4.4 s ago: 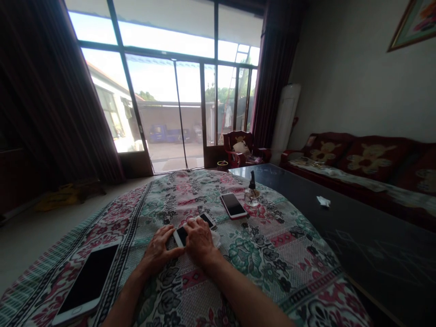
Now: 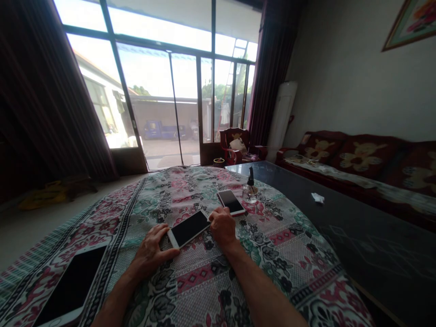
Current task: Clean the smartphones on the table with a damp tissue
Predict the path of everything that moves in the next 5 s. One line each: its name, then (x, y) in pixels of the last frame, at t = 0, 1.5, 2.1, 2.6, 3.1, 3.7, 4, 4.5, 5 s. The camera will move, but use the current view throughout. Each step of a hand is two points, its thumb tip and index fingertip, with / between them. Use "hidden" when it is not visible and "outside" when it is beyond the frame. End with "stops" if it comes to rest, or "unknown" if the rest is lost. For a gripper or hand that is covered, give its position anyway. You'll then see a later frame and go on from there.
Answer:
folded white tissue: (210, 219) (198, 223) (190, 231) (210, 218) (201, 210) (199, 208) (189, 214) (171, 226) (167, 230)
right hand: (213, 217)/(208, 222) (202, 226)/(195, 229) (193, 234)/(188, 239) (212, 216)/(205, 217) (203, 210)/(199, 215) (202, 210)/(197, 214) (191, 215)/(187, 220) (174, 228)/(170, 233) (172, 234)/(165, 236)

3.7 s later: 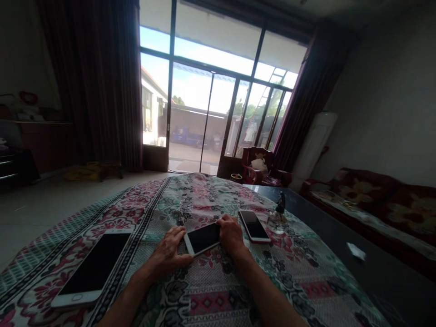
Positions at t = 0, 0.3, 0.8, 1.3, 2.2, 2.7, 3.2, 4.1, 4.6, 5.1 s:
folded white tissue: (219, 222) (209, 225) (190, 232) (187, 236) (186, 239) (188, 245) (193, 251) (203, 245) (208, 243) (226, 243)
right hand: (222, 225)/(216, 227) (211, 228)/(206, 231) (193, 236)/(188, 240) (191, 242)/(183, 241) (190, 242)/(182, 244) (194, 248)/(186, 252) (200, 256)/(191, 260) (206, 255)/(200, 260) (214, 251)/(207, 256) (234, 244)/(224, 248)

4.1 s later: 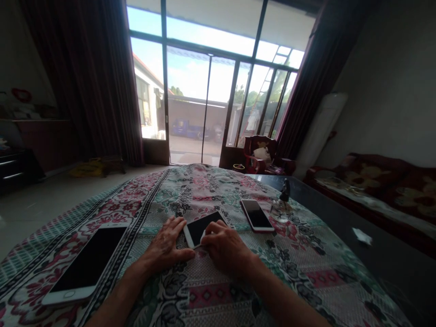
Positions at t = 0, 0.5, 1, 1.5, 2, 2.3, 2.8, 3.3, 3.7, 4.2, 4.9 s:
folded white tissue: (203, 237) (208, 234) (227, 234) (202, 242) (220, 227) (220, 225) (218, 223) (213, 218) (212, 219) (186, 228) (183, 232)
right hand: (206, 246)/(200, 252) (214, 242)/(208, 247) (236, 235)/(226, 239) (207, 247)/(201, 252) (229, 230)/(221, 231) (227, 228)/(220, 233) (224, 229)/(216, 233) (217, 222)/(213, 227) (217, 223)/(212, 227) (188, 240)/(184, 233) (189, 240)/(181, 238)

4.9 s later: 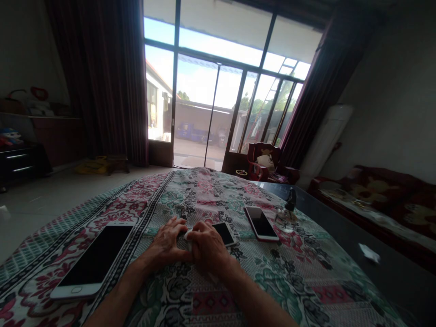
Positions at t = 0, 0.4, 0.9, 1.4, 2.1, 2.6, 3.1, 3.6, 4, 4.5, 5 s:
folded white tissue: (187, 235) (190, 242) (191, 233) (197, 233) (197, 250) (206, 228) (220, 226) (196, 234) (224, 221) (193, 240) (222, 223)
right hand: (193, 243)/(185, 241) (195, 250)/(188, 252) (197, 240)/(188, 242) (202, 239)/(194, 241) (204, 262)/(195, 267) (214, 234)/(204, 232) (226, 233)/(216, 230) (203, 249)/(192, 242) (231, 229)/(221, 225) (195, 256)/(191, 247) (230, 231)/(218, 228)

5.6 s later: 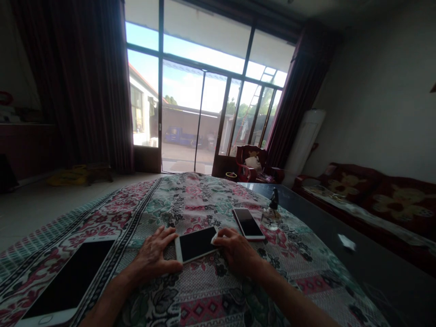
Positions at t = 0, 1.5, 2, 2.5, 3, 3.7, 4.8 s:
folded white tissue: (215, 239) (189, 254) (187, 257) (181, 253) (203, 230) (199, 232) (178, 249)
left hand: (178, 265)/(178, 235) (177, 267)/(178, 236) (178, 267)/(178, 236) (169, 262)/(178, 236) (174, 253)/(180, 239) (171, 252)/(179, 241) (170, 243)/(176, 239)
right hand: (227, 247)/(211, 246) (203, 258)/(187, 262) (199, 257)/(186, 264) (192, 263)/(178, 267) (211, 237)/(200, 234) (208, 238)/(195, 237) (185, 264)/(173, 259)

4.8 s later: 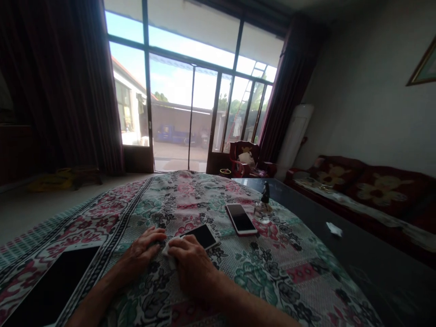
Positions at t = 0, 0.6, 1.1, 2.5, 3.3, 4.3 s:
white smartphone with black screen: (193, 243) (189, 246) (192, 244) (191, 245) (189, 246) (180, 247)
folded white tissue: (168, 250) (192, 233) (215, 227) (195, 255) (196, 236) (209, 233)
left hand: (160, 245)/(167, 240) (174, 265)/(171, 236) (174, 264)/(172, 237) (175, 265)/(173, 235) (172, 272)/(174, 236) (169, 264)/(172, 231)
right hand: (176, 264)/(162, 261) (196, 242)/(188, 241) (225, 233)/(211, 230) (203, 263)/(191, 268) (204, 246)/(189, 242) (221, 242)/(206, 235)

